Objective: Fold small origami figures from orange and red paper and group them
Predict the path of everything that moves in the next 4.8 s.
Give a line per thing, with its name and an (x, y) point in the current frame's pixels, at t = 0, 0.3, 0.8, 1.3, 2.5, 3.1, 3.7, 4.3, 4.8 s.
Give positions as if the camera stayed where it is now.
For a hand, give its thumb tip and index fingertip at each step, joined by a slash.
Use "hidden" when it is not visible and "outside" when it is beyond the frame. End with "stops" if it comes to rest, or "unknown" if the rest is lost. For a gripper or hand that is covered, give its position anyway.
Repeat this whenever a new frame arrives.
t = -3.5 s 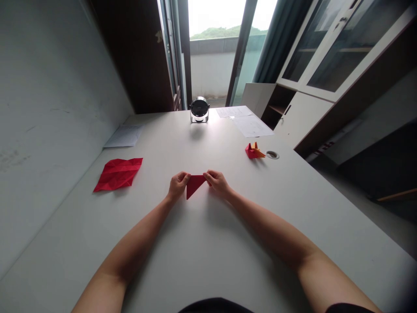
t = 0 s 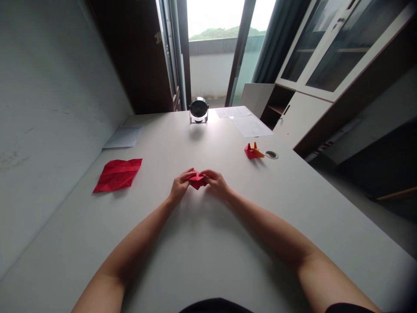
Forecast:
left hand: (192, 181)/(196, 173) (191, 180)/(195, 175) (195, 179)/(197, 175) (194, 178)/(196, 173) (187, 173)/(189, 172) (185, 172)/(188, 175) (186, 172)/(188, 178) (191, 176)/(191, 181) (195, 180)/(196, 184)
right hand: (203, 177)/(200, 176) (205, 176)/(202, 175) (202, 177)/(201, 176) (203, 176)/(202, 168) (200, 182)/(200, 184) (201, 177)/(205, 183) (203, 174)/(203, 179) (200, 181)/(199, 182) (200, 180)/(204, 182)

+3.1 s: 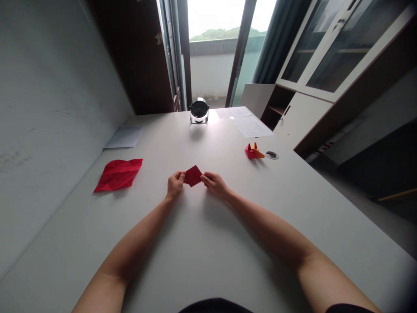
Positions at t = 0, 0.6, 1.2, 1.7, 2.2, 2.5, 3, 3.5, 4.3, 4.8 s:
small folded red origami paper: (193, 176) (194, 176) (195, 186) (200, 187) (199, 185) (199, 186) (200, 188) (199, 178) (198, 172) (196, 170)
left hand: (186, 172)/(188, 175) (186, 173)/(188, 178) (191, 177)/(191, 182) (196, 180)/(196, 184) (193, 178)/(194, 182) (193, 178)/(194, 183) (197, 182)/(198, 183) (194, 178)/(196, 181) (192, 176)/(192, 178) (192, 175)/(191, 177)

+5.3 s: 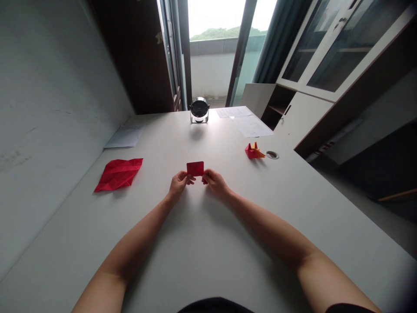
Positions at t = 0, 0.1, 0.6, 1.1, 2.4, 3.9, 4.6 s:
small folded red origami paper: (195, 169) (195, 169) (193, 171) (194, 174) (198, 172) (194, 181) (193, 181)

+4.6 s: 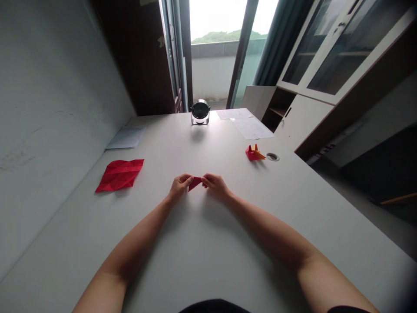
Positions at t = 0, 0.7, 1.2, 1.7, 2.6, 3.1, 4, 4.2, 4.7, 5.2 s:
small folded red origami paper: (194, 183) (195, 182) (197, 182) (195, 174) (193, 171) (193, 171) (194, 173) (193, 175) (196, 180) (199, 181)

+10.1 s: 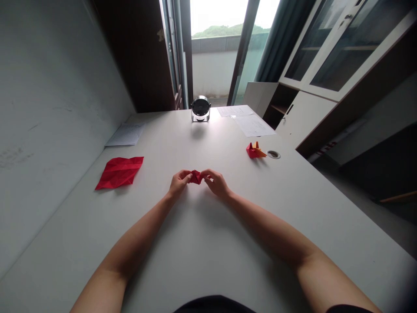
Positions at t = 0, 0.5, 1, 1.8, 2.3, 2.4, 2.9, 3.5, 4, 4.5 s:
left hand: (192, 174)/(193, 174) (196, 177)/(197, 178) (195, 178)/(197, 178) (188, 172)/(187, 172) (188, 172)/(187, 173) (188, 172)/(187, 173) (185, 171)/(185, 171) (190, 179)/(194, 171) (196, 182)/(197, 179) (198, 182)/(198, 183)

